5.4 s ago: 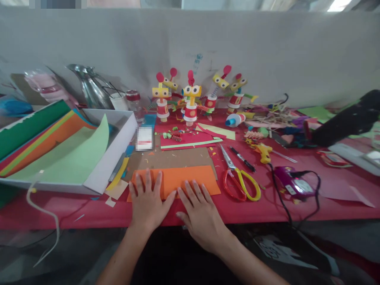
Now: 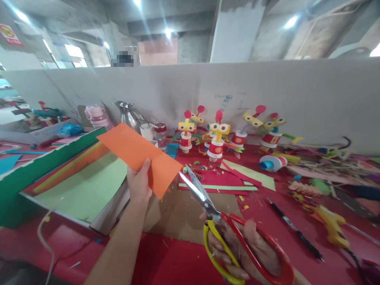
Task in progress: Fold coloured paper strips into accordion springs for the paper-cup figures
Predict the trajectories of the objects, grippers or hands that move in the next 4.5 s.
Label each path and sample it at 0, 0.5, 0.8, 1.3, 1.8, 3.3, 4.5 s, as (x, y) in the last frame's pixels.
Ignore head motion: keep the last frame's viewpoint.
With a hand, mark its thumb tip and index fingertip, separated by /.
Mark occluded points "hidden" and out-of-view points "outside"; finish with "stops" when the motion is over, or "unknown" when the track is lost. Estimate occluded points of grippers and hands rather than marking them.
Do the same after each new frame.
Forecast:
orange paper sheet: (141, 156) (157, 156) (157, 157) (151, 156) (162, 161) (176, 170) (184, 178)
red and yellow scissors: (219, 221) (221, 217) (222, 217) (224, 218) (223, 216) (215, 209) (221, 205)
left hand: (151, 158)/(144, 154) (168, 168)/(158, 154) (164, 168)/(156, 154) (162, 169)/(156, 156) (171, 175)/(164, 162) (179, 172)/(176, 167) (186, 178)/(184, 173)
right hand: (246, 218)/(205, 215) (248, 214)/(207, 214) (253, 211)/(209, 214) (264, 215)/(217, 220) (262, 212)/(216, 219) (233, 199)/(214, 217) (241, 196)/(219, 213)

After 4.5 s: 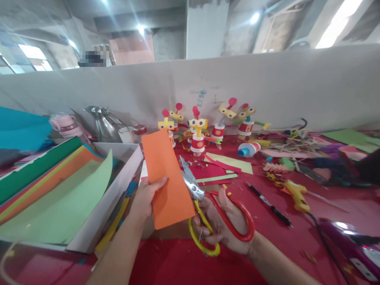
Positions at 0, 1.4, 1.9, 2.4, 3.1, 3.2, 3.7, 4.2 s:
orange paper sheet: (167, 179) (145, 170) (177, 216) (183, 205) (117, 158) (95, 145) (141, 165) (147, 159)
red and yellow scissors: (202, 199) (200, 206) (212, 196) (213, 194) (203, 212) (202, 212) (200, 214) (201, 209)
left hand: (167, 179)/(166, 174) (146, 166)/(142, 161) (176, 186)/(170, 175) (170, 185)/(177, 177) (140, 168)/(125, 159) (141, 166)/(130, 159) (150, 170)/(142, 164) (158, 170)/(151, 163)
right hand: (219, 186)/(200, 207) (215, 195)/(197, 214) (202, 217)/(193, 202) (201, 210)/(202, 195) (214, 204)/(191, 212) (213, 204)/(190, 214) (209, 202)/(188, 213) (213, 195)/(190, 210)

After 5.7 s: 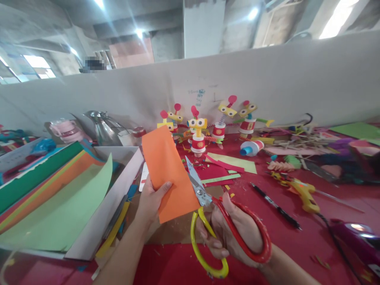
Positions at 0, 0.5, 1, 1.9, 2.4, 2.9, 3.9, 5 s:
orange paper sheet: (169, 173) (170, 182) (167, 193) (175, 197) (176, 194) hidden hidden (111, 168)
red and yellow scissors: (208, 204) (207, 210) (206, 210) (211, 205) (215, 200) (224, 187) (214, 188) (227, 188)
left hand: (172, 181)/(163, 169) (154, 173)/(159, 167) (159, 176)/(157, 169) (174, 183)/(169, 171) (175, 185)/(170, 174) unknown
right hand: (226, 189)/(206, 226) (217, 196)/(197, 215) (225, 194)/(194, 215) (230, 190)/(197, 205) (235, 187)/(210, 212) (224, 185)/(212, 192) (219, 202)/(216, 184) (225, 193)/(229, 185)

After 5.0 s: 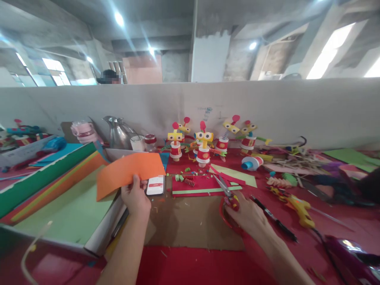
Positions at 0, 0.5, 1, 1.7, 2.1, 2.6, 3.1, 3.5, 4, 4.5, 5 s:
orange paper sheet: (129, 169) (139, 166) (143, 165) (171, 170) (173, 168) (172, 167) (171, 166) (173, 168) (186, 179) (199, 198) (205, 190)
orange paper strip: hidden hidden (108, 194) (121, 185) stops
red and yellow scissors: (230, 198) (230, 200) (231, 193) (232, 194) (230, 195) (241, 193) (266, 237) (274, 226) (273, 223) (281, 229) (281, 229)
left hand: (138, 172)/(135, 175) (143, 173)/(140, 177) (143, 173)/(136, 172) (173, 189)/(172, 182) (164, 181)/(159, 175) (163, 179)/(156, 176) (162, 178)/(155, 175) (165, 179)/(160, 175) (185, 193)/(180, 181) (178, 189)/(175, 180) (162, 186)/(162, 177)
right hand: (229, 202)/(232, 195) (228, 204)/(231, 197) (231, 201)/(233, 190) (233, 200)/(235, 191) (231, 203)/(231, 194) (242, 199)/(241, 189) (272, 247)/(270, 231) (275, 233)/(275, 221) (267, 230)/(272, 214) (231, 208)/(228, 203) (246, 209)/(243, 204)

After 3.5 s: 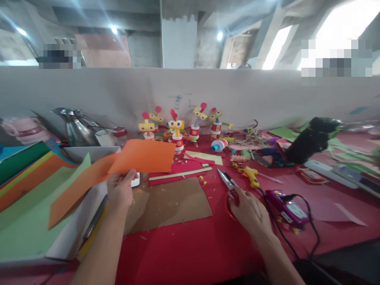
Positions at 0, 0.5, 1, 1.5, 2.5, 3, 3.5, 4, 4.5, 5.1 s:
orange paper sheet: (144, 158) (157, 167) (172, 182) (176, 174) (171, 208) (172, 208) (171, 208) (167, 209) (171, 209) (173, 210)
left hand: (136, 170)/(130, 167) (157, 179)/(151, 169) (150, 177)/(148, 170) (135, 177)/(134, 169) (134, 208)/(132, 213) (135, 207)/(133, 211) (135, 206)/(132, 207) (135, 211)/(141, 208) (160, 238)/(161, 212) (155, 232)/(140, 210)
right hand: (233, 197)/(234, 189) (226, 196)/(231, 183) (199, 185)/(197, 182) (211, 183)/(209, 180) (204, 203)/(205, 206) (206, 202)/(202, 191) (205, 202)/(200, 194) (204, 214)/(189, 207) (181, 233)/(177, 211) (197, 228)/(202, 206)

